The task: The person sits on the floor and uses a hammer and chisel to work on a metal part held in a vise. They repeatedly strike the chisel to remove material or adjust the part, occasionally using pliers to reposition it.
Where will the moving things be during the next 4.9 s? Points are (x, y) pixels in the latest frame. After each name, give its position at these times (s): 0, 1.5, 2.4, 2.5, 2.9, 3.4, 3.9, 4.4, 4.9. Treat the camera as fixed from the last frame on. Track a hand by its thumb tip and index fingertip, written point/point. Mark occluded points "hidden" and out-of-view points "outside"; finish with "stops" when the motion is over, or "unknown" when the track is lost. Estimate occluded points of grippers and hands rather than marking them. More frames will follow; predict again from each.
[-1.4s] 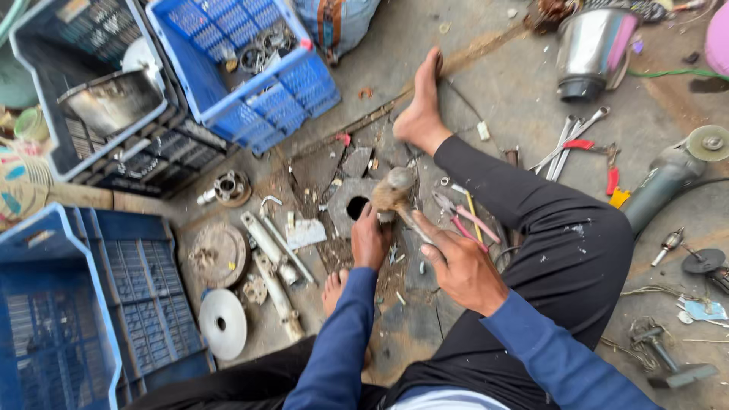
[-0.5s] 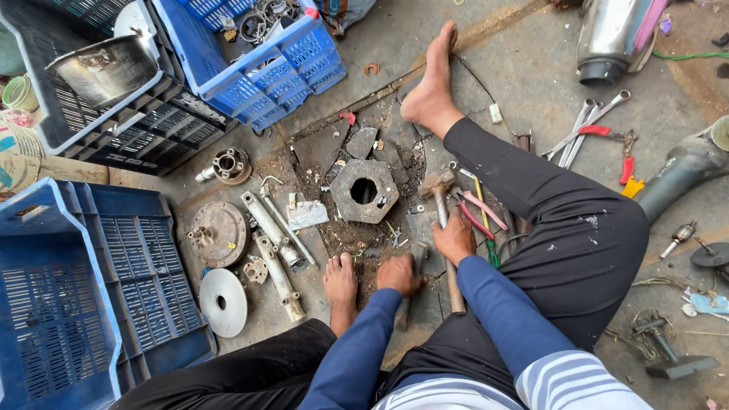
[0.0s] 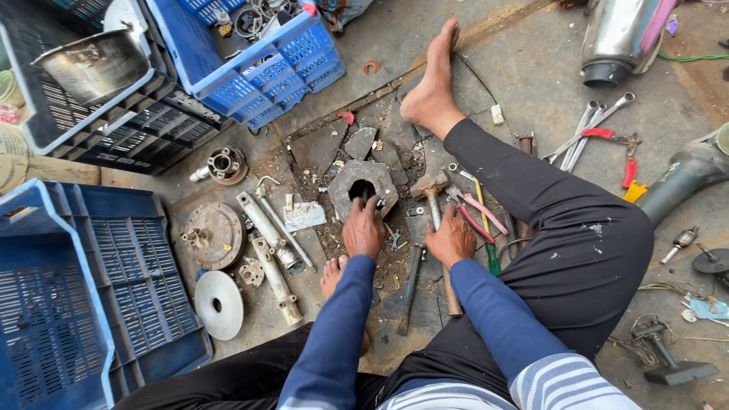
left hand: (377, 214)/(376, 201) (354, 232)/(357, 235) (360, 233)/(362, 237) (361, 233)/(363, 237) (360, 233)/(363, 236) (361, 231)/(364, 230) (375, 213)/(384, 200) (368, 202)/(372, 196) (337, 191)/(336, 194)
right hand: (430, 227)/(452, 210) (381, 208)/(387, 207) (379, 207)/(383, 204) (379, 206)/(384, 203) (381, 207)/(388, 206) (396, 181)/(396, 181) (424, 201)/(423, 195) (415, 187)/(420, 176) (419, 200)/(417, 192)

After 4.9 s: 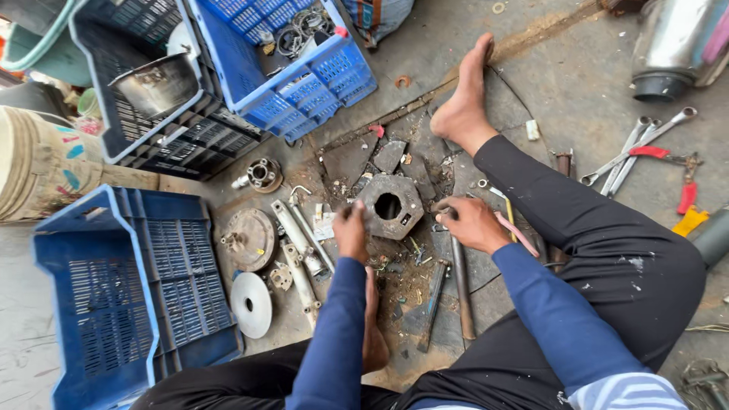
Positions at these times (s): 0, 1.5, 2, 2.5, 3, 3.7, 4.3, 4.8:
green-handled screwdriver with yellow shaft: (513, 233) (513, 233) (477, 253) (446, 245) (465, 210) (455, 197) (455, 182) (468, 182)
left hand: (359, 204)/(359, 205) (401, 255)/(395, 254) (406, 246)/(401, 244) (393, 220)/(400, 218) (398, 238)/(401, 239) (400, 240)/(399, 235) (399, 239)/(398, 232) (400, 235)/(397, 228)
right hand: (439, 218)/(438, 209) (484, 226)/(499, 221) (472, 242)/(468, 238) (434, 242)/(424, 234) (440, 222)/(444, 219) (436, 213)/(442, 215) (439, 202)/(443, 200) (449, 199)/(446, 198)

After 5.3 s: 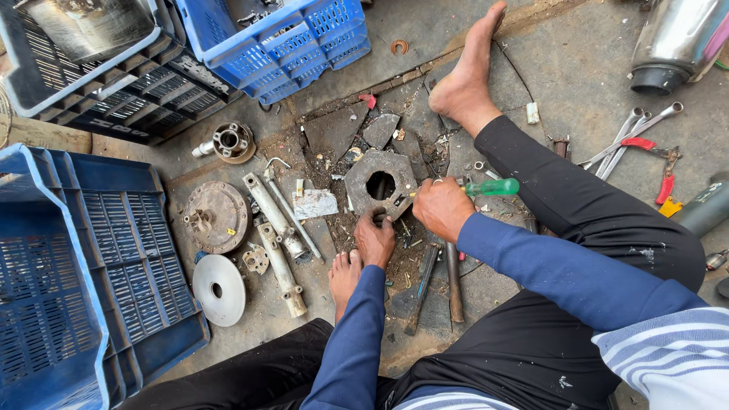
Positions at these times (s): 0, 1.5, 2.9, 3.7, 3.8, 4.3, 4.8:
green-handled screwdriver with yellow shaft: (453, 191) (413, 160) (424, 166) (422, 181) (420, 179) (431, 174) (454, 166)
left hand: (386, 217)/(382, 211) (390, 219)/(384, 211) (394, 217)/(393, 204) (398, 221)/(392, 206) (399, 220)/(391, 208) (400, 221)/(391, 204) (394, 214)/(387, 196)
right hand: (429, 206)/(435, 203) (399, 182)/(409, 184) (406, 194)/(417, 189) (407, 201)/(418, 199) (405, 200)/(416, 197) (408, 195)/(417, 196) (425, 179)/(429, 181)

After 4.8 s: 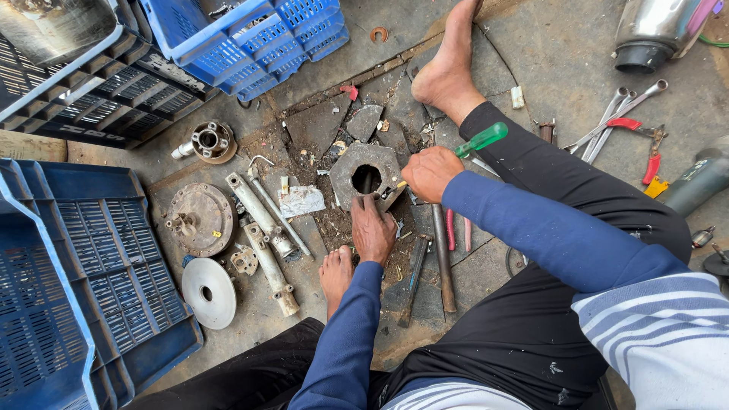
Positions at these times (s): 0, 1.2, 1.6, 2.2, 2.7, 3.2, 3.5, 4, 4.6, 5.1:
green-handled screwdriver with yellow shaft: (441, 163) (508, 202) (531, 201) (551, 191) (580, 197) (526, 200) (508, 208) (479, 226) (509, 253) (509, 253)
pink-handled pliers: (457, 219) (457, 219) (457, 219) (457, 219) (457, 219) (457, 219) (457, 219) (457, 219) (467, 234) (436, 243)
small silver metal part: (385, 194) (408, 195) (420, 199) (418, 194) (412, 190) (406, 193) (390, 192) stops
left hand: (383, 213)/(376, 196) (406, 202)/(403, 193) (418, 205)/(413, 187) (415, 199)/(418, 186) (416, 197)/(410, 185) (410, 197)/(406, 188) (398, 192)/(394, 189) (403, 200)/(403, 184) (394, 201)/(396, 188) (393, 200)/(390, 188)
right hand: (413, 177)/(416, 179) (432, 196)/(432, 183) (428, 193)/(424, 196) (428, 187)/(422, 193) (426, 187)/(431, 190) (417, 194)/(415, 197) (458, 198)/(474, 184) (455, 220)/(468, 205) (461, 215)/(465, 217) (433, 261)/(420, 235)

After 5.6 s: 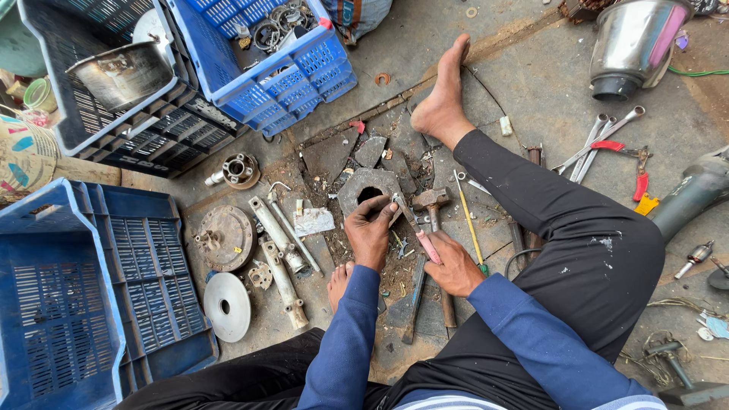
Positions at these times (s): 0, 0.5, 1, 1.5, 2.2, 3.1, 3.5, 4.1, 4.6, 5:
pink-handled pliers: (421, 235) (422, 234) (426, 230) (428, 226) (431, 220) (431, 222) (429, 227) (428, 229) (426, 229) (439, 218)
small silver metal part: (395, 198) (393, 200) (394, 201) (389, 202) (379, 198) (394, 205) (394, 204) (398, 205) (398, 204) (413, 187)
left hand: (393, 206)/(387, 198) (394, 207)/(389, 198) (392, 206)/(392, 208) (386, 203)/(392, 215) (377, 201)/(382, 209) (392, 211)/(387, 213) (390, 211)/(392, 205) (395, 208)/(391, 218) (393, 205)/(395, 216) (400, 222)/(406, 241)
right hand: (429, 263)/(426, 246) (436, 255)/(439, 234) (436, 250)/(436, 232) (434, 237)/(441, 227) (433, 240)/(433, 225) (436, 235)/(440, 213) (436, 246)/(434, 233) (439, 248)/(436, 238) (435, 255)/(430, 242) (447, 237)/(442, 231)

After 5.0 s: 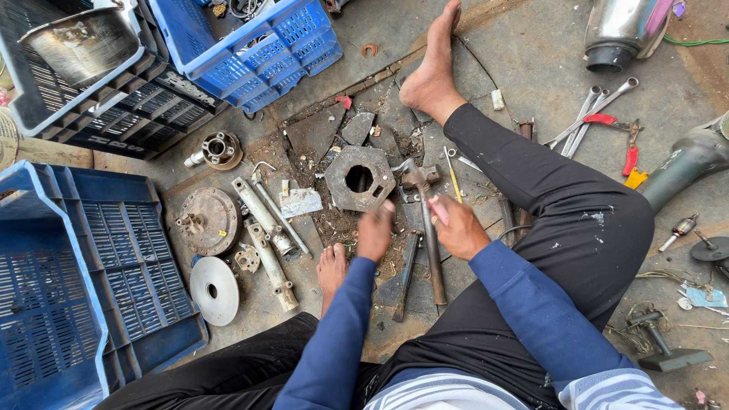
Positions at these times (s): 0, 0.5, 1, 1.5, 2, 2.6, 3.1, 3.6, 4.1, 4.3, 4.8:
pink-handled pliers: (431, 199) (440, 190) (435, 195) (424, 204) (426, 202) (427, 208) (429, 202) (441, 217) (431, 192) (439, 203) (423, 199)
small silver metal part: (402, 166) (416, 154) (409, 160) (389, 177) (394, 176) (394, 178) (380, 181) hidden hidden hidden hidden
left hand: (390, 202)/(396, 222) (418, 260)/(399, 251) (404, 225)/(395, 234) (375, 175)/(393, 187) (388, 182)/(394, 197) (387, 185)/(391, 178) (384, 187)/(389, 176) (436, 204)/(438, 185) outside (353, 53)/(344, 42) (384, 179)/(395, 173)
right hand: (438, 217)/(433, 212) (449, 210)/(444, 191) (442, 212)/(440, 199) (435, 220)/(429, 203) (438, 219)/(434, 203) (428, 226)/(424, 210) (426, 224)/(425, 210) (412, 86)/(440, 38) (414, 71)/(456, 12) (419, 81)/(461, 22) (428, 218)/(428, 192)

